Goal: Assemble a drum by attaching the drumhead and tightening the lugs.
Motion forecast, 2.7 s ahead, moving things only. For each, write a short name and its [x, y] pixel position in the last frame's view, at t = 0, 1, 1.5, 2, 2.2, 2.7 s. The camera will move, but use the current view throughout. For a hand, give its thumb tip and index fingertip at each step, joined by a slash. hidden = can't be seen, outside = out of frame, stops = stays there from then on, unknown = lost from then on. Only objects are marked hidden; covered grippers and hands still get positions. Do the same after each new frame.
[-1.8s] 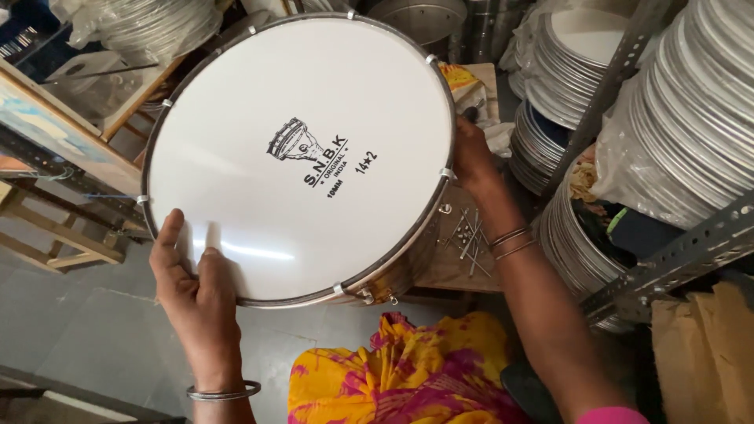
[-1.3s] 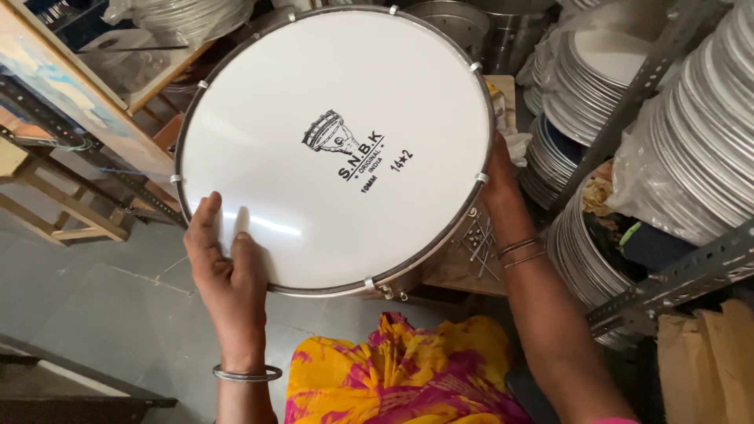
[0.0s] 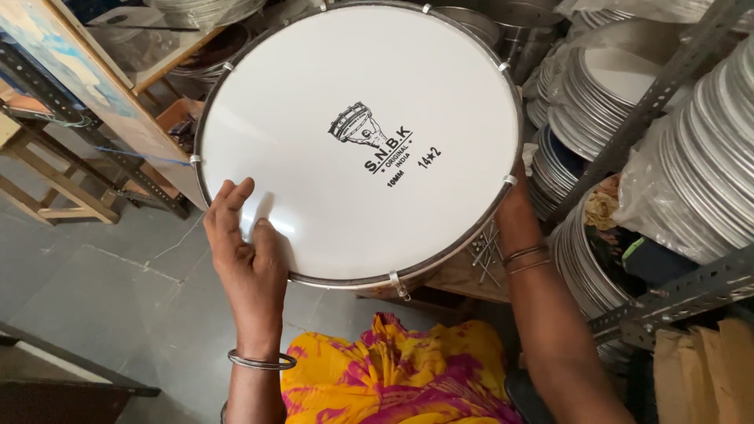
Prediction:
steel drum shell with S.N.B.K head: [359, 151] [360, 150] [360, 148] [360, 153] [361, 165] [389, 181]
left hand: [258, 224]/[249, 183] [255, 229]/[248, 186] [255, 224]/[249, 184] [253, 241]/[202, 196] [249, 259]/[160, 247] [232, 264]/[199, 244]
right hand: [531, 202]/[516, 200] [539, 215]/[527, 215] [539, 219]/[527, 219] [538, 220]/[528, 221] [521, 219]/[512, 221] [466, 171]/[459, 176]

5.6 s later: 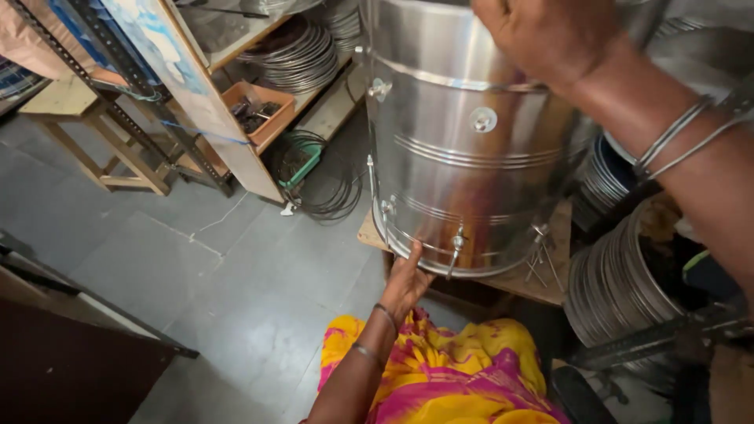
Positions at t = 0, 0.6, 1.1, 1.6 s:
steel drum shell with S.N.B.K head: [477, 135] [482, 126] [473, 120] [473, 103]
left hand: [418, 241]/[427, 234] [413, 235]/[410, 226] [396, 217]/[405, 227] [385, 241]/[389, 247]

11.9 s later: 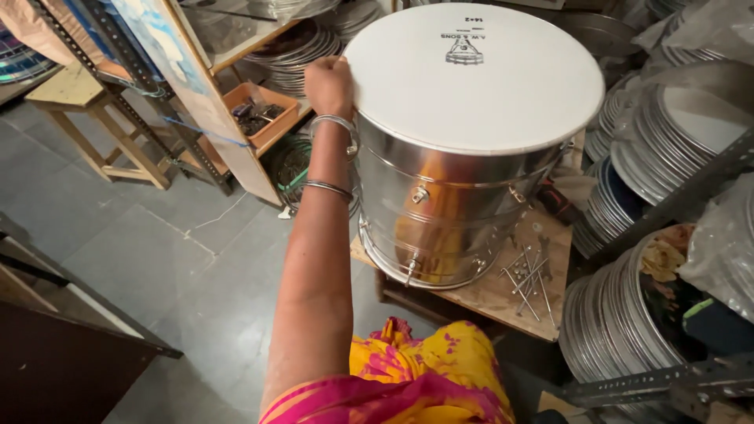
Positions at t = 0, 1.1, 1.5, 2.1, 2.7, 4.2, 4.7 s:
dark metal drum hoop: hidden hidden hidden [514, 89] [488, 81] [480, 97] [489, 99]

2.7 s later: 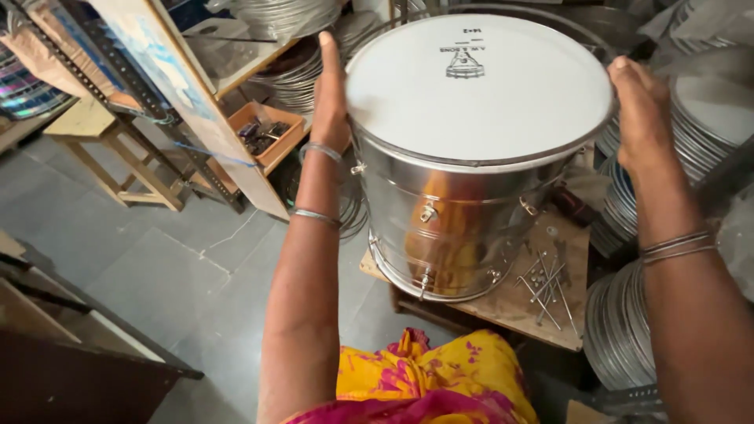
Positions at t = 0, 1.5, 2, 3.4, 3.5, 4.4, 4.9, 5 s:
dark metal drum hoop: [485, 85] [467, 92] [456, 90] [425, 83] [430, 87] [467, 81] stops
left hand: [323, 42]/[349, 58] [338, 87]/[336, 72] [337, 92]/[336, 75] [321, 93]/[331, 73] [322, 93]/[330, 73] [339, 73]/[344, 59] stops
right hand: [620, 64]/[603, 71] [611, 91]/[612, 70] [624, 97]/[621, 69] [624, 105]/[623, 81] [623, 105]/[623, 85] [619, 71]/[604, 59] [609, 77]/[601, 62] [609, 81]/[603, 62]

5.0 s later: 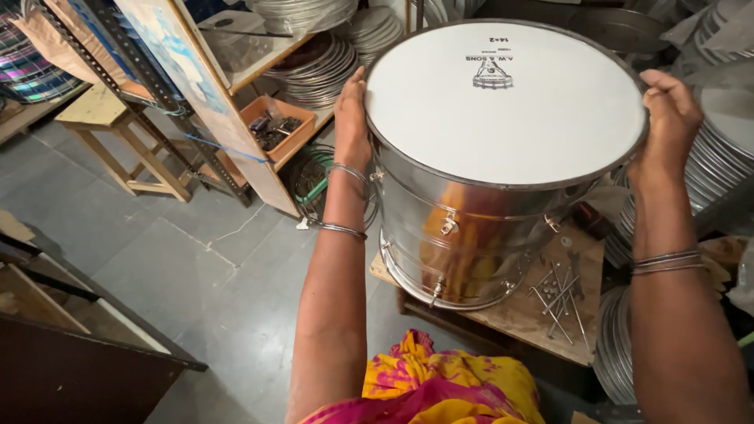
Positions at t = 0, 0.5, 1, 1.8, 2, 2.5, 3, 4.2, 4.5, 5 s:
dark metal drum hoop: [507, 104] [506, 104] [501, 138] stops
hooked metal tension rod: hidden hidden hidden hidden hidden hidden [558, 295] [537, 268] [503, 212] [479, 203]
left hand: [359, 84]/[363, 66] [360, 82]/[363, 68] [327, 206]/[327, 191] [315, 331]/[321, 324] [312, 344]/[316, 335] [303, 345]/[307, 337] [314, 335]/[318, 326] [322, 339]/[327, 332] [310, 352]/[313, 342] [300, 359]/[304, 349]
right hand: [649, 98]/[644, 76] [648, 96]/[641, 77] [667, 166]/[650, 158] [551, 320]/[555, 308] [560, 306]/[560, 302] [566, 312]/[573, 300] [554, 318]/[570, 300] [530, 281]/[523, 263] [490, 223]/[491, 213] [470, 212]/[472, 199]

